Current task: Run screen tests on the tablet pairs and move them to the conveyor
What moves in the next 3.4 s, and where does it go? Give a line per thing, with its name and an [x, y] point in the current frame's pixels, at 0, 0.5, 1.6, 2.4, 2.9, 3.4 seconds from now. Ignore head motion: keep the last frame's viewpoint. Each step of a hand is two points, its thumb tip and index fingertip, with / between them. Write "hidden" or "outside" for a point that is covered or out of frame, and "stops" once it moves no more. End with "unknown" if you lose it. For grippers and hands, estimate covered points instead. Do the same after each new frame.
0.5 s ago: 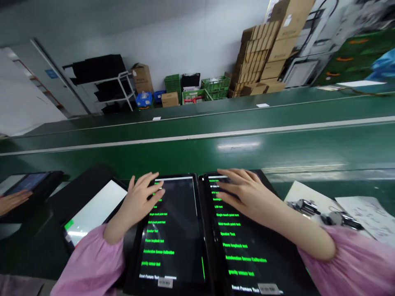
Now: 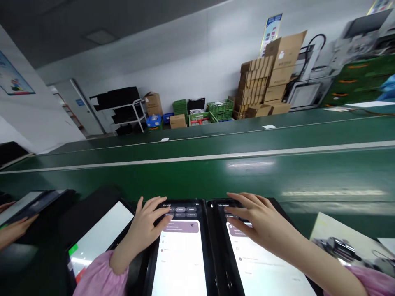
tablet pair on black tray: [214, 253] [214, 253] [214, 253] [221, 272] [203, 190] [247, 178]
left hand: [168, 214]/[171, 210] [167, 216]/[171, 210] [199, 244]/[195, 215] [160, 248]/[159, 221] [140, 187]/[153, 189] [170, 170]/[170, 173]
right hand: [229, 214]/[223, 210] [231, 214]/[224, 210] [274, 218]/[273, 194] [309, 247]/[297, 222] [263, 173]/[249, 173] [237, 168]/[235, 173]

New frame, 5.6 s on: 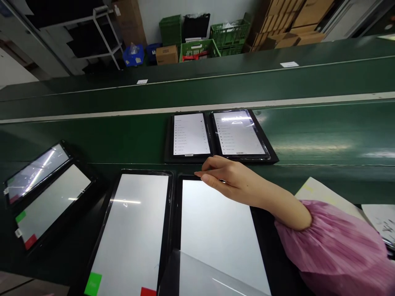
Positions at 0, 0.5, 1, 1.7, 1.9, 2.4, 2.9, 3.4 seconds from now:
clear screen protective film: hidden [195, 250] [208, 216] [224, 174] [234, 169] [240, 168] [254, 154] [259, 155]
right hand: [202, 174]/[202, 184] [244, 272]/[236, 265] [234, 267]/[242, 285] [232, 166]/[238, 167] [241, 163]/[246, 165] [246, 160]/[251, 164] [268, 160]/[283, 163] [292, 170]/[301, 175]

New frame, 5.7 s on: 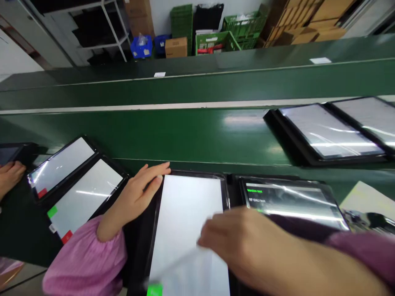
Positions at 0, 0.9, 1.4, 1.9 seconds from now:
clear screen protective film: [188, 259] [216, 121] [211, 139] [207, 159]
left hand: [162, 176]/[170, 162] [159, 166]/[169, 167] stops
right hand: [213, 237]/[207, 250] [240, 133]/[248, 134] unknown

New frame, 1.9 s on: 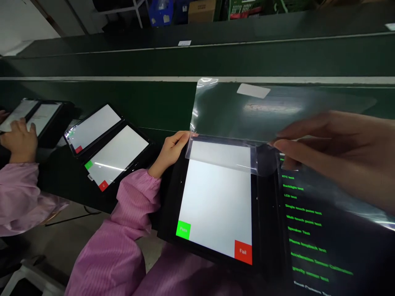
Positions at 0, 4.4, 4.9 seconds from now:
tablet pair on black tray: [269, 210] [272, 179] [282, 221]
clear screen protective film: [253, 119] [226, 197] [226, 197]
left hand: [192, 132]/[197, 136] [174, 156]/[179, 144] [182, 201]/[173, 172]

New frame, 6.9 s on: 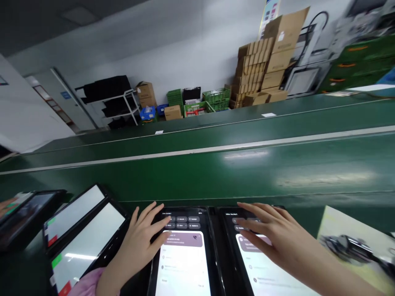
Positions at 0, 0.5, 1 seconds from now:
left hand: [166, 231]/[171, 219] [157, 234]/[164, 220] [188, 234]/[190, 216]
right hand: [243, 227]/[234, 223] [266, 213]/[252, 206] [299, 206]/[271, 191]

